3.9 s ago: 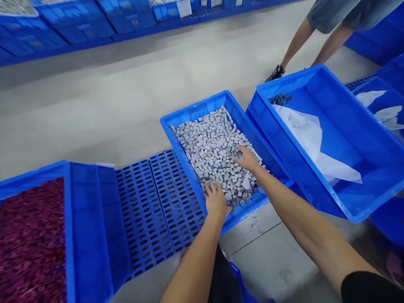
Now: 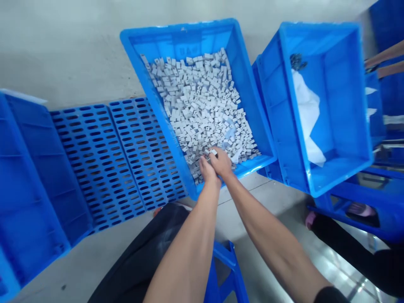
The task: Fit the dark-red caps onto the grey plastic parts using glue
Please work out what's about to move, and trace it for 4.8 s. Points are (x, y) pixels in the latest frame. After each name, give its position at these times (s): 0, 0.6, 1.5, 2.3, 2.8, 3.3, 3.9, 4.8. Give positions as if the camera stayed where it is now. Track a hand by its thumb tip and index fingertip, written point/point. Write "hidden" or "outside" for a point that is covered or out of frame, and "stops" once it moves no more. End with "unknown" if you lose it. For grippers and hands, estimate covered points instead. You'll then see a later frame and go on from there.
handful of grey plastic parts: (210, 155) (239, 133) hidden hidden hidden hidden hidden hidden
left hand: (206, 151)/(205, 150) (242, 120)/(237, 123) unknown
right hand: (205, 153)/(208, 148) (238, 122)/(241, 118) unknown

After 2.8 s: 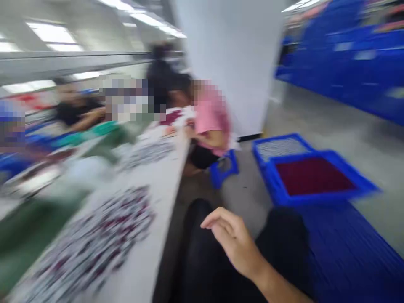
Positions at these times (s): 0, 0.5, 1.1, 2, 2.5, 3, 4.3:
handful of grey plastic parts: hidden hidden hidden (391, 301) (383, 296) (378, 298) (366, 289)
right hand: (212, 218)/(204, 222) outside outside (385, 293)/(393, 302) (380, 290)/(385, 299) (368, 285)/(372, 291) (363, 278)/(363, 283)

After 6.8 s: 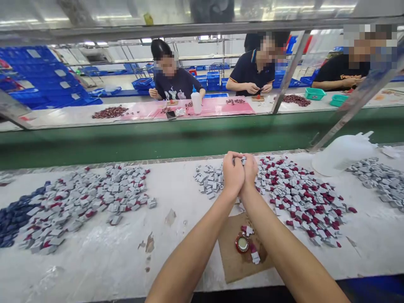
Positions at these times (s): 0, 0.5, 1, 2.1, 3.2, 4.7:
handful of grey plastic parts: (242, 161) (202, 170) (208, 183) hidden hidden hidden
left hand: (235, 160)/(241, 159) (198, 175)/(201, 173) (207, 195)/(205, 181) (236, 202)/(237, 201) (231, 200)/(238, 198) (223, 216)/(228, 211)
right hand: (241, 149)/(243, 148) (196, 165)/(199, 164) (223, 180)/(217, 181) (267, 203)/(267, 202) (284, 221)/(283, 216) (266, 252)/(262, 249)

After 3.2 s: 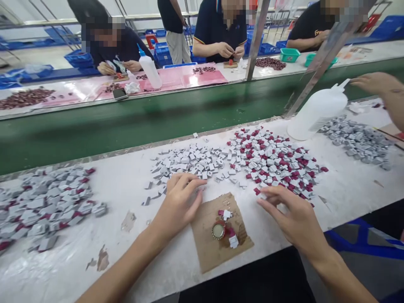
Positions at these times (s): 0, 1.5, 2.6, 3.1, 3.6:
white squeeze glue bottle: (318, 113) (318, 113) (318, 113) (343, 101) (322, 284)
small grey plastic part: hidden (192, 208) (172, 202) stops
left hand: (198, 188)/(207, 185) (190, 210)/(195, 202) unknown
right hand: (259, 199)/(258, 194) (239, 240)/(235, 239) (305, 127)/(342, 109) (317, 117)/(339, 101) outside/(301, 236)

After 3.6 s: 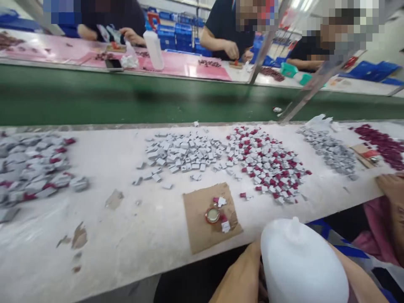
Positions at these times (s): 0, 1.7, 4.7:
white squeeze glue bottle: (302, 265) (265, 270) (224, 167)
right hand: outside/(288, 225) (267, 295)/(252, 240) (212, 203)/(224, 140)

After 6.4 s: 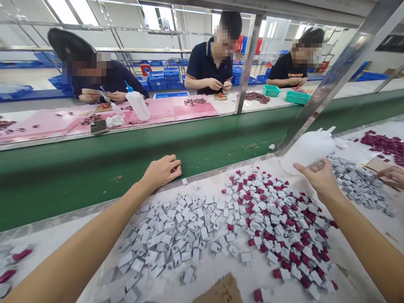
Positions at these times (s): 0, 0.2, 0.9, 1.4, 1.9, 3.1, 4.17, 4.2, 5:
bunch of grey parts with dark-red caps: (173, 170) (165, 165) (272, 239) hidden hidden hidden hidden hidden hidden
grey part with dark-red cap: (271, 146) (271, 146) (259, 150) outside hidden outside outside outside outside
left hand: (180, 167)/(177, 172) (174, 162)/(175, 170) (281, 251)/(273, 245) (238, 302)/(238, 270) outside (220, 253)/(223, 248) outside outside outside/(220, 294)

